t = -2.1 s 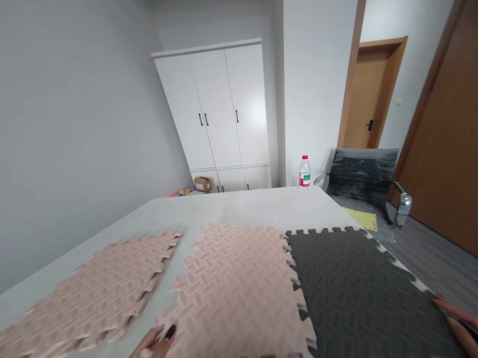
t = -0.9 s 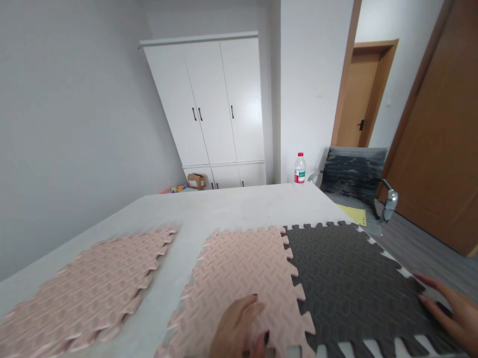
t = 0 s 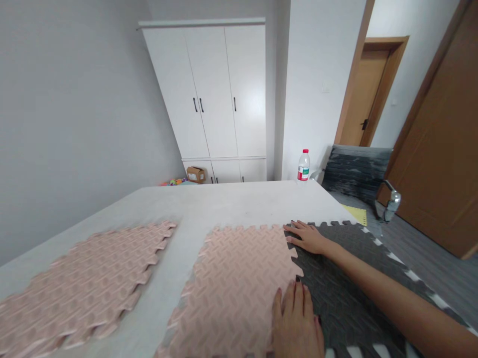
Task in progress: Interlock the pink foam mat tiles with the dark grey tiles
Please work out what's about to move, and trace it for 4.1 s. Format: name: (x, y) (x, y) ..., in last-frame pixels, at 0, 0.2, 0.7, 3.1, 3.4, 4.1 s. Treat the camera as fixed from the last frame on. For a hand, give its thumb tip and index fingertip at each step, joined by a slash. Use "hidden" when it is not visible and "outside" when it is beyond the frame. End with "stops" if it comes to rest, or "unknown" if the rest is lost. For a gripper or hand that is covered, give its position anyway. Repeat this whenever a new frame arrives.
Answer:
pink foam mat tile: (93, 273) (93, 273) (93, 273) (250, 186) (325, 200) (312, 203)
left hand: (323, 316)/(311, 288) (322, 317)/(310, 289) (322, 323)/(312, 292) (239, 211)/(234, 211) (288, 207)/(283, 209) (295, 218)/(289, 216)
right hand: (289, 241)/(285, 228) (289, 249)/(286, 227) (294, 265)/(288, 234) (375, 236)/(358, 223) unknown

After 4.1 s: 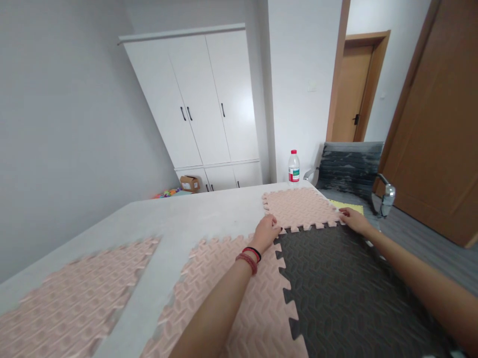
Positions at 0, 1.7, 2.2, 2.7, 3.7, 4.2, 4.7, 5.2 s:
pink foam mat tile: (73, 298) (73, 298) (73, 298) (73, 298) (73, 298) (73, 298) (64, 301) (55, 303)
left hand: (282, 225)/(277, 223) (311, 237)/(307, 229) (309, 238)/(307, 229) (308, 238)/(307, 228) (314, 241)/(309, 231) (267, 242)/(269, 228) unknown
right hand: (342, 216)/(339, 211) (321, 223)/(334, 217) unknown

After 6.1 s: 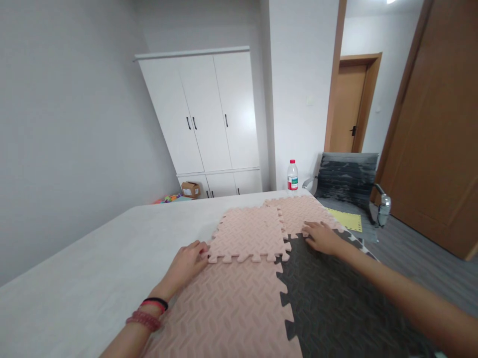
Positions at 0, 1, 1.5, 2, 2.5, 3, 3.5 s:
pink foam mat tile: (248, 232) (237, 222) stops
left hand: (205, 258)/(207, 256) (200, 242)/(203, 241) (205, 241)/(204, 244) (208, 244)/(205, 241) (209, 245)/(206, 242) (221, 240)/(216, 234) (223, 242)/(225, 233)
right hand: (308, 239)/(304, 232) (264, 237)/(262, 227) (266, 236)/(262, 227) (271, 234)/(263, 227) (269, 235)/(263, 229) (255, 238)/(260, 233) (254, 239)/(259, 231)

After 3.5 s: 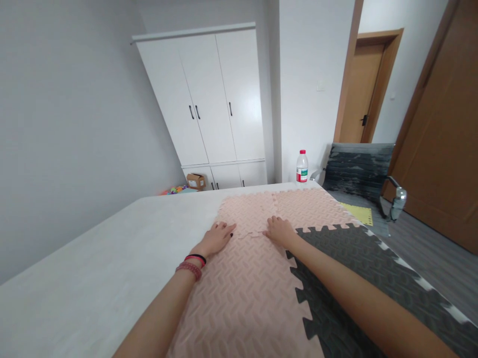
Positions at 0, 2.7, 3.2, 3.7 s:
right hand: (265, 232)/(269, 224) (270, 196)/(272, 195) (281, 214)/(278, 210) (274, 215)/(278, 210)

